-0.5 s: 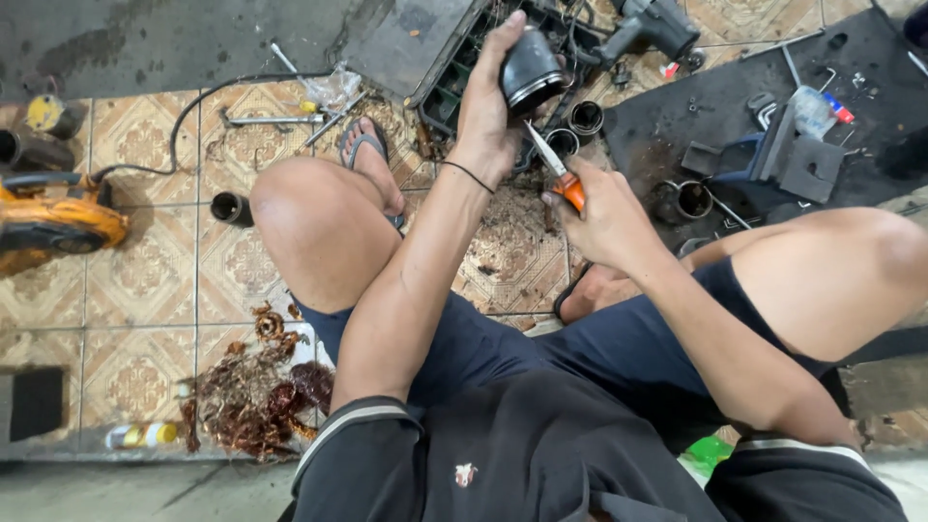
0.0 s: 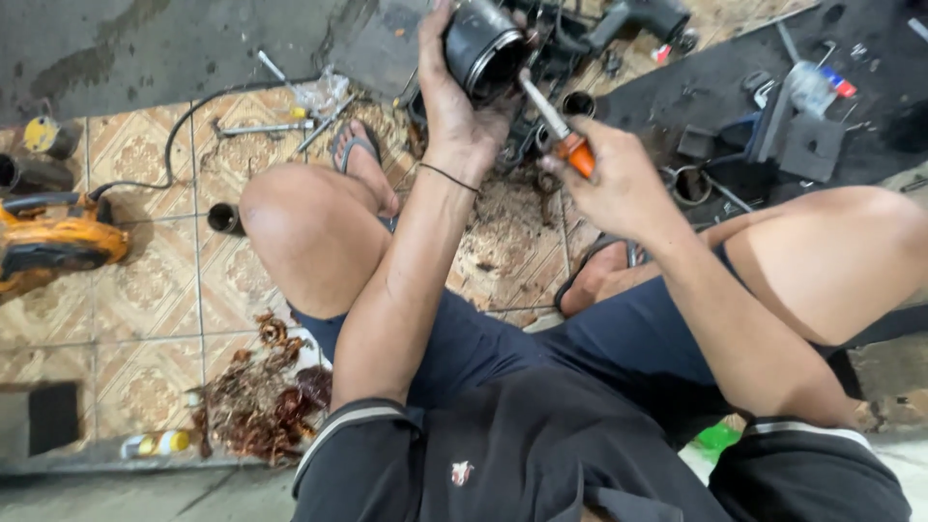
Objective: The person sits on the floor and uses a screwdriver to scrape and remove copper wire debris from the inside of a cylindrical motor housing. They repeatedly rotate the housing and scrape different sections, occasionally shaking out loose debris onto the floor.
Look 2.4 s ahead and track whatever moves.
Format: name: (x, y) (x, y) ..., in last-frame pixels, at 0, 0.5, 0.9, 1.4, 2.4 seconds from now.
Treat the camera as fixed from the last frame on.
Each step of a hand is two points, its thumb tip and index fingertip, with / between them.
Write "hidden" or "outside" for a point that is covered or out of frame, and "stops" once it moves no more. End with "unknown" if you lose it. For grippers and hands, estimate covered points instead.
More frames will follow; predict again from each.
black cylindrical motor housing: (484, 48) (490, 52) (508, 59) (512, 60) (541, 47)
orange-handled needle-nose pliers: (566, 136) (594, 145) (579, 157) (573, 150) (593, 134)
left hand: (444, 7)/(492, 7) (443, 6)/(509, 5) (463, 12)/(540, 21) (460, 19)/(520, 13) (484, 15)/(528, 0)
right hand: (556, 171)/(551, 154) (585, 184)/(592, 183) (563, 182)/(579, 186) (573, 178)/(570, 129) (593, 171)/(589, 123)

